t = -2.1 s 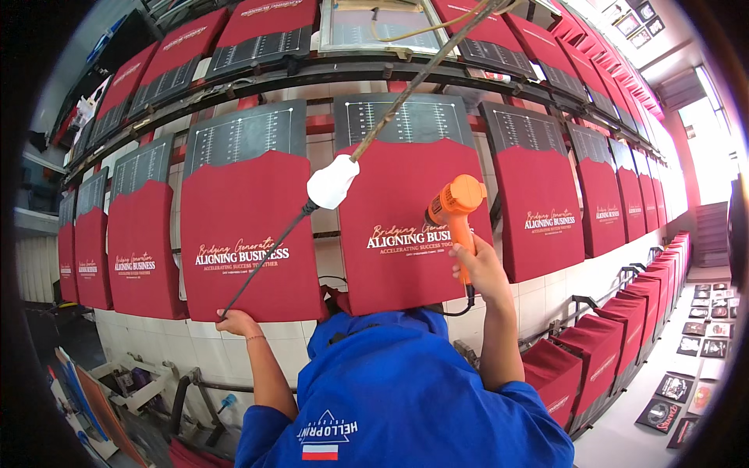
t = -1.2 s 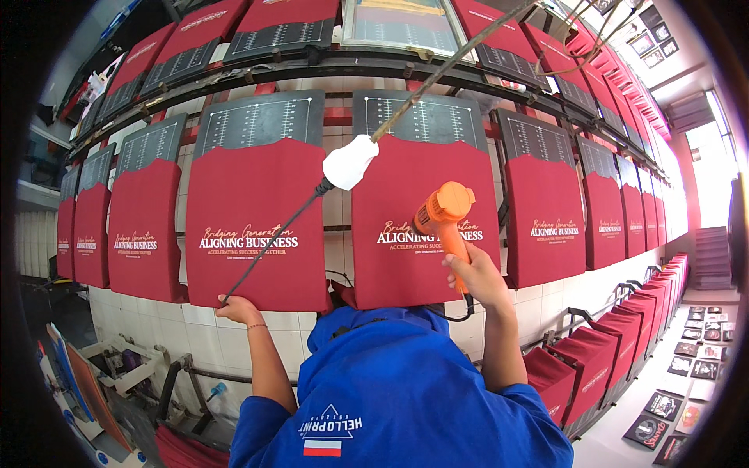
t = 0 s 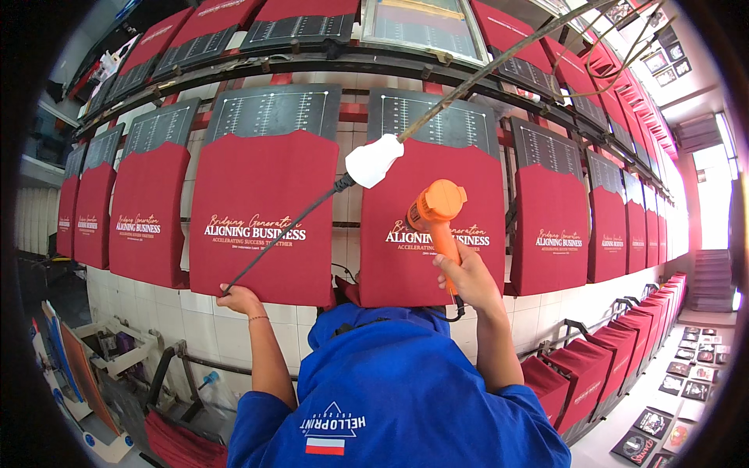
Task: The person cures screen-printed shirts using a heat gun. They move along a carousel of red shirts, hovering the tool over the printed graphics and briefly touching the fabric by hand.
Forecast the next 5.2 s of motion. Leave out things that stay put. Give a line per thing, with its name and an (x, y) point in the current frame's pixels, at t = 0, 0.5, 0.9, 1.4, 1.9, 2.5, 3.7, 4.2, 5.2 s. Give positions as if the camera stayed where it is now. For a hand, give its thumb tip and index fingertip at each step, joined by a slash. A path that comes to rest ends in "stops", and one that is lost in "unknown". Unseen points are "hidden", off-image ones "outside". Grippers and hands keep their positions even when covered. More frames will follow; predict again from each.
orange heat gun: (438, 215) (425, 219) (427, 210) (430, 237) (444, 237) (471, 239) (516, 243) (434, 235) (293, 214)
power cord with white plug socket: (373, 161) (370, 153) (378, 163) (373, 156) (368, 153) (361, 157) (317, 152) (178, 144) (146, 128)
left hand: (221, 285)/(224, 294) (221, 285)/(223, 294) (221, 285)/(223, 294) (221, 285)/(223, 294) (221, 284)/(222, 294) (220, 283)/(222, 293) (215, 285)/(219, 290) (128, 282)/(128, 284) (105, 241)/(104, 241)
right hand: (439, 255)/(437, 257) (428, 263)/(424, 259) (429, 250)/(427, 247) (437, 280)/(434, 275) (445, 281)/(440, 273) (467, 278)/(464, 273) (508, 276)/(504, 271) (431, 279)/(427, 269) (282, 253)/(289, 253)

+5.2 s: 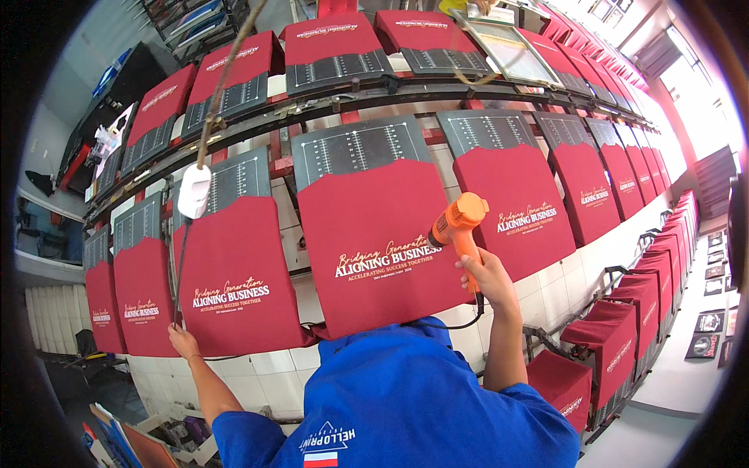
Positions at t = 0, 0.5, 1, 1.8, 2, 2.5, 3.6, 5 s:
orange heat gun: (460, 223) (459, 223) (449, 228) (437, 233) (431, 235) (414, 234) (390, 239) (353, 245)
power cord with white plug socket: (194, 191) (170, 214) (265, 167) (373, 171) (359, 177) (86, 209) (93, 417) (183, 291)
left hand: (175, 323)/(171, 324) (169, 327)/(167, 326) (192, 317)/(188, 316) (375, 186)/(365, 167) (364, 190)/(357, 179) (94, 212)/(88, 203) (87, 404)/(97, 416) (216, 335)/(211, 334)
right hand: (463, 257)/(461, 257) (458, 258)/(455, 258) (451, 263)/(448, 262) (440, 271)/(436, 268) (436, 272)/(432, 268) (422, 271)/(421, 270) (403, 278)/(401, 274) (369, 282)/(372, 279)

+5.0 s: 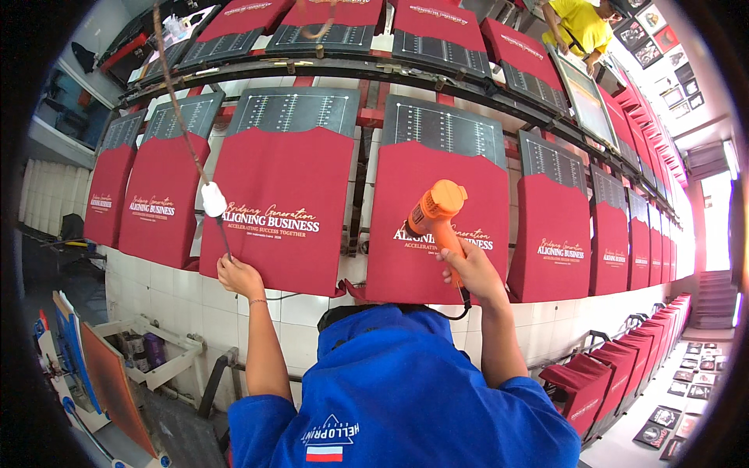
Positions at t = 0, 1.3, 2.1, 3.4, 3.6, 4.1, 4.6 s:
orange heat gun: (438, 212) (430, 228) (452, 235) (515, 246) (516, 248) (363, 219) (310, 201)
power cord with white plug socket: (213, 199) (207, 198) (210, 196) (203, 198) (196, 200) (135, 206) (132, 184)
left hand: (232, 257)/(226, 255) (233, 260)/(226, 256) (233, 259)/(226, 255) (230, 256)/(223, 257) (219, 260)/(216, 263) (153, 264)/(153, 269) (134, 254)/(132, 256)
right hand: (442, 251)/(441, 250) (441, 269)/(438, 263) (458, 274)/(456, 268) (511, 278)/(507, 273) (511, 278)/(507, 274) (367, 260)/(365, 255) (297, 239)/(302, 238)

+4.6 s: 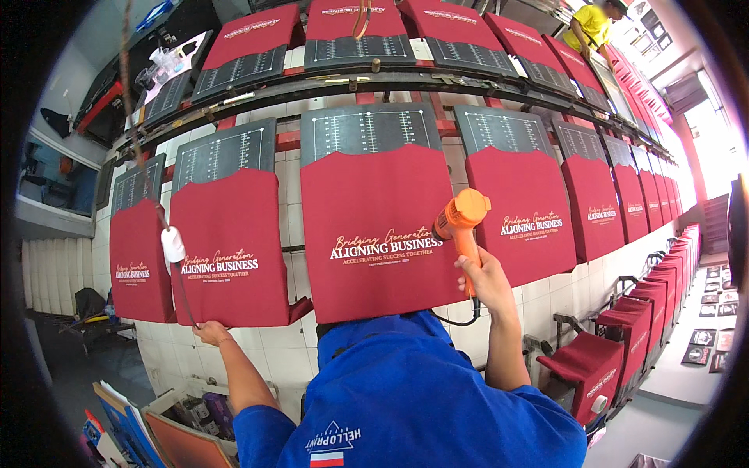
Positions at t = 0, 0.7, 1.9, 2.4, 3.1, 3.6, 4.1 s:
orange heat gun: (462, 220) (453, 217) (413, 224) (399, 227) (376, 226) (362, 228) (346, 225)
power cord with white plug socket: (172, 245) (169, 207) (190, 180) (190, 180) (190, 180) (190, 180) (189, 198)
left hand: (196, 324)/(191, 326) (167, 305)/(167, 310) outside (511, 462)/(535, 466) outside (199, 267)/(180, 255) (178, 263)/(175, 261)
right hand: (462, 257)/(458, 255) (449, 255)/(447, 252) (421, 263)/(419, 261) (413, 264)/(410, 262) (381, 265)/(382, 262) (369, 271)/(371, 268) (356, 268)/(358, 264)

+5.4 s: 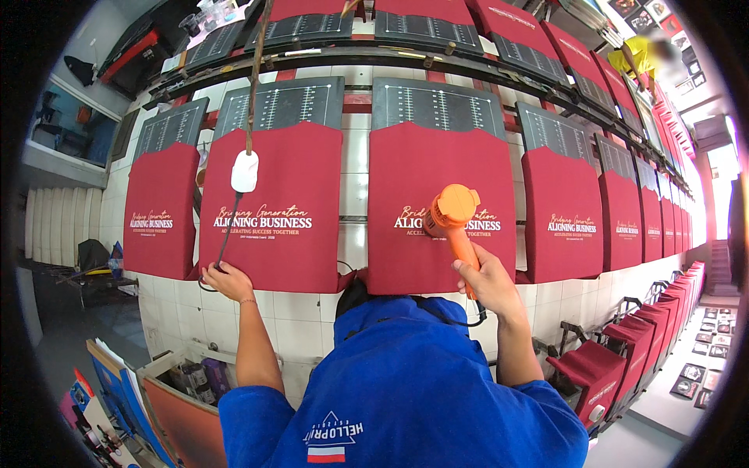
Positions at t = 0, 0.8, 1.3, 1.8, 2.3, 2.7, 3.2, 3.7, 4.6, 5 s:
orange heat gun: (453, 218) (500, 226) (528, 228) (512, 228) (438, 224) (327, 213) (286, 196) (294, 201) (264, 196) (255, 196)
power cord with white plug socket: (245, 172) (238, 173) (229, 163) (229, 159) (239, 165) (192, 183) (195, 150) (222, 156) (225, 147) (230, 140)
left hand: (219, 263)/(212, 263) (219, 262)/(212, 262) (219, 261)/(210, 262) (220, 262)/(210, 262) (218, 263)/(209, 263) (171, 287)/(170, 289) (142, 269)/(144, 278) (143, 268)/(147, 274) stops
right hand: (456, 262)/(454, 254) (497, 265)/(494, 258) (522, 261)/(517, 259) (507, 264)/(503, 257) (440, 269)/(436, 261) (333, 258)/(334, 248) (275, 237)/(285, 230) (279, 237)/(289, 236) (257, 235)/(265, 234) (246, 237)/(257, 234)

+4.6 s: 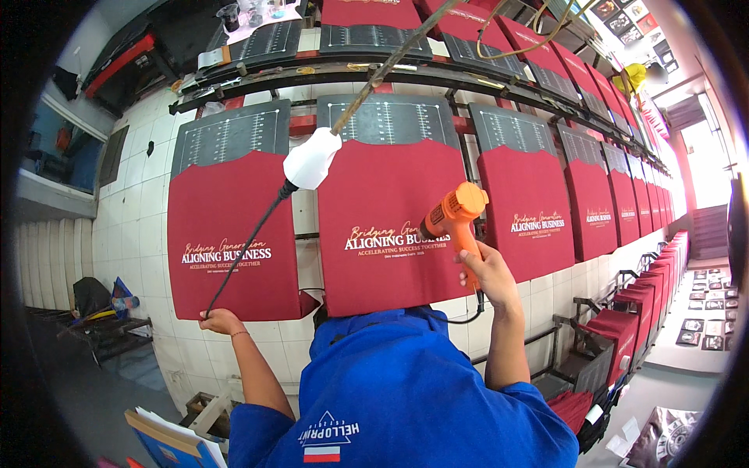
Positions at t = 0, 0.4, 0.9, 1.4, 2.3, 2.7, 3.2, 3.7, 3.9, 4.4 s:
orange heat gun: (459, 214) (448, 214) (436, 208) (413, 219) (389, 213) (369, 216) (368, 211) (377, 238) (404, 232) (477, 230)
power cord with white plug socket: (311, 159) (318, 151) (329, 157) (352, 158) (357, 137) (369, 149) (353, 135) (347, 131) (342, 134) (310, 139)
right hand: (462, 251)/(459, 249) (450, 254)/(447, 251) (439, 250)/(435, 245) (426, 258)/(423, 256) (401, 256)/(400, 250) (388, 256)/(388, 251) (380, 257)/(378, 249) (397, 280)/(393, 266) (419, 275)/(415, 265) (479, 267)/(475, 260)

